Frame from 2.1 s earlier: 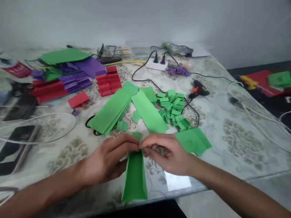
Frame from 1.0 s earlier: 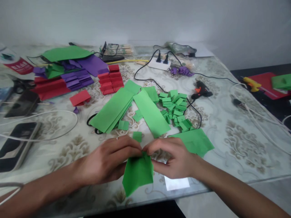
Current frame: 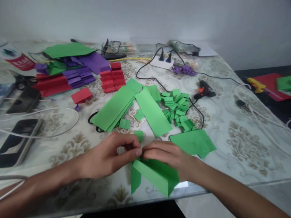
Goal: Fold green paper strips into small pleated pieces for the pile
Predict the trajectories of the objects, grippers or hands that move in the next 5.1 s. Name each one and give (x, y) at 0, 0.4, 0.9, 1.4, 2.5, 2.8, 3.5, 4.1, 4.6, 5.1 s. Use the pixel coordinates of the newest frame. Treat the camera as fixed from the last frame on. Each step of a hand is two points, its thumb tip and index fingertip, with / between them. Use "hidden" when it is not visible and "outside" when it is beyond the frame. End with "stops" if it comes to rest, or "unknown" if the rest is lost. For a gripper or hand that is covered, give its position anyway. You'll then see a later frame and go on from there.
creased green paper strip: (152, 174) (155, 181) (149, 179) (150, 184) (147, 180) (149, 178) (142, 174) (143, 167) (131, 170) (136, 165)
left hand: (142, 149)/(136, 158) (138, 162)/(134, 165) (141, 166)/(136, 170) (142, 168)/(137, 170) (142, 160)/(139, 163) (138, 158)/(137, 162) (140, 149)/(138, 154) (135, 145)/(140, 144) (136, 146)/(141, 149) (138, 148)/(139, 152)
right hand: (149, 167)/(142, 163) (148, 163)/(142, 169) (147, 168)/(143, 165) (146, 167)/(143, 163) (146, 162)/(148, 163) (148, 157)/(146, 158) (145, 154)/(144, 151) (157, 141)/(154, 140) (148, 149)/(146, 151) (147, 152)/(145, 150)

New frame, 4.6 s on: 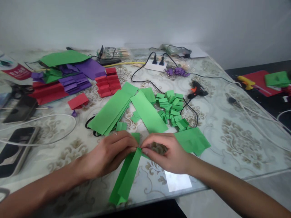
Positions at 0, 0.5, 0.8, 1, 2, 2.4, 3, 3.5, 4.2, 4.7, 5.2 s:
creased green paper strip: (128, 171) (133, 166) (131, 174) (131, 180) (142, 149) (140, 137) (135, 132) (143, 128) (142, 133) (140, 129) (139, 129)
left hand: (132, 147)/(138, 150) (134, 149)/(135, 154) (136, 153)/(136, 156) (136, 154)/(136, 156) (126, 138)/(126, 144) (126, 134)/(123, 141) (132, 142)/(133, 144) (130, 134)/(136, 134) (132, 145)/(137, 147) (132, 145)/(138, 146) (132, 148)/(138, 147)
right hand: (143, 150)/(142, 152) (143, 153)/(141, 151) (143, 153)/(142, 155) (142, 155)/(142, 156) (163, 176)/(157, 164) (136, 168)/(130, 139) (142, 132)/(139, 137) (139, 136)/(144, 137) (140, 142)/(149, 149) (138, 144)/(143, 144) (138, 144)/(143, 144)

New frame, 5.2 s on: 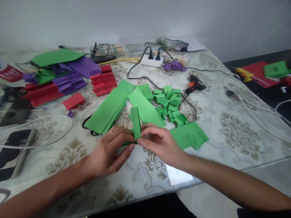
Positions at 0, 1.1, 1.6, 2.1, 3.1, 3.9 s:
creased green paper strip: (136, 126) (143, 131) (138, 125) (141, 124) (137, 133) (134, 135)
left hand: (130, 145)/(136, 144) (129, 139)/(131, 143) (128, 136)/(128, 140) (127, 147)/(132, 137) (128, 140)/(119, 138) (132, 135)/(124, 122)
right hand: (136, 141)/(140, 141) (137, 143)/(135, 144) (141, 141)/(134, 140) (144, 140)/(138, 141) (142, 144)/(148, 141) (140, 140)/(154, 126)

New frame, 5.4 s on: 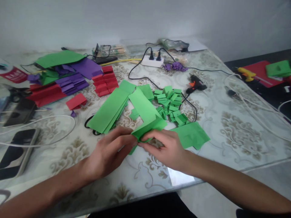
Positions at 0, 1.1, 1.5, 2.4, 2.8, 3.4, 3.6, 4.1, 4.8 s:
creased green paper strip: (143, 131) (138, 130) (138, 133) (138, 139) (140, 140) (141, 143) (141, 143) (140, 143) (141, 141)
left hand: (131, 143)/(136, 141) (132, 141)/(125, 133) (133, 140)/(133, 139) (134, 140)/(135, 138) (133, 141)/(135, 138) (135, 141)/(136, 140) (135, 141)/(135, 141) (134, 142)/(132, 143) (136, 140)/(127, 133)
right hand: (139, 144)/(143, 142) (139, 145)/(141, 141) (138, 141)/(141, 141) (138, 141)/(140, 139) (138, 140)/(149, 119) (136, 145)/(144, 132) (135, 145)/(146, 137) (136, 145)/(140, 138) (136, 143)/(139, 138)

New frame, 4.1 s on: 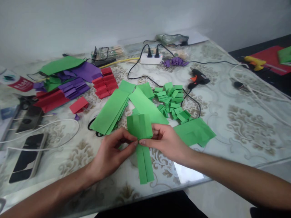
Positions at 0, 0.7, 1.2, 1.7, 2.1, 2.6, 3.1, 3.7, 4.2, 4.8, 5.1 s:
creased green paper strip: (142, 143) (142, 141) (142, 140) (141, 141) (140, 143) (140, 141) (140, 138) stops
left hand: (136, 142)/(134, 143) (137, 140)/(128, 133) (141, 142)/(139, 138) (139, 141)/(136, 147) (140, 142)/(137, 148) (140, 144)/(138, 149) (137, 140)/(134, 145) (136, 139)/(131, 146) (136, 139)/(131, 147) (137, 141)/(131, 149) (138, 140)/(134, 147)
right hand: (137, 145)/(142, 137) (137, 143)/(140, 138) (137, 146)/(139, 138) (138, 147)/(138, 138) (137, 144)/(141, 141) (137, 140)/(141, 141) (138, 137)/(143, 144) (137, 137)/(143, 144) (135, 142)/(141, 145) (137, 148)/(142, 149) (137, 148)/(141, 150)

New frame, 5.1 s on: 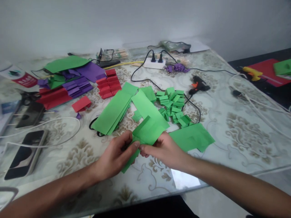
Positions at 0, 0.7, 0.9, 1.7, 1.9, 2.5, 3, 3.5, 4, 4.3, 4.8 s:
creased green paper strip: (142, 139) (143, 138) (143, 138) (142, 140) (141, 141) (140, 143) (140, 146) (139, 146) (135, 141) (133, 139) (138, 141)
left hand: (140, 142)/(135, 149) (138, 140)/(129, 150) (138, 139)/(129, 149) (139, 140)/(132, 149) (137, 140)/(132, 146) (133, 134)/(133, 140) (134, 137)/(132, 143) (142, 146)/(143, 149) (137, 140)/(136, 144) (135, 138)/(135, 140) (139, 143)/(142, 142)
right hand: (138, 149)/(142, 152) (138, 142)/(145, 148) (139, 142)/(144, 146) (136, 148)/(141, 148) (137, 148)/(142, 148) (138, 149)/(143, 150) (139, 149)/(143, 151) (137, 151)/(143, 151) (138, 146)/(147, 150) (142, 137)/(148, 140) (137, 147)/(144, 148)

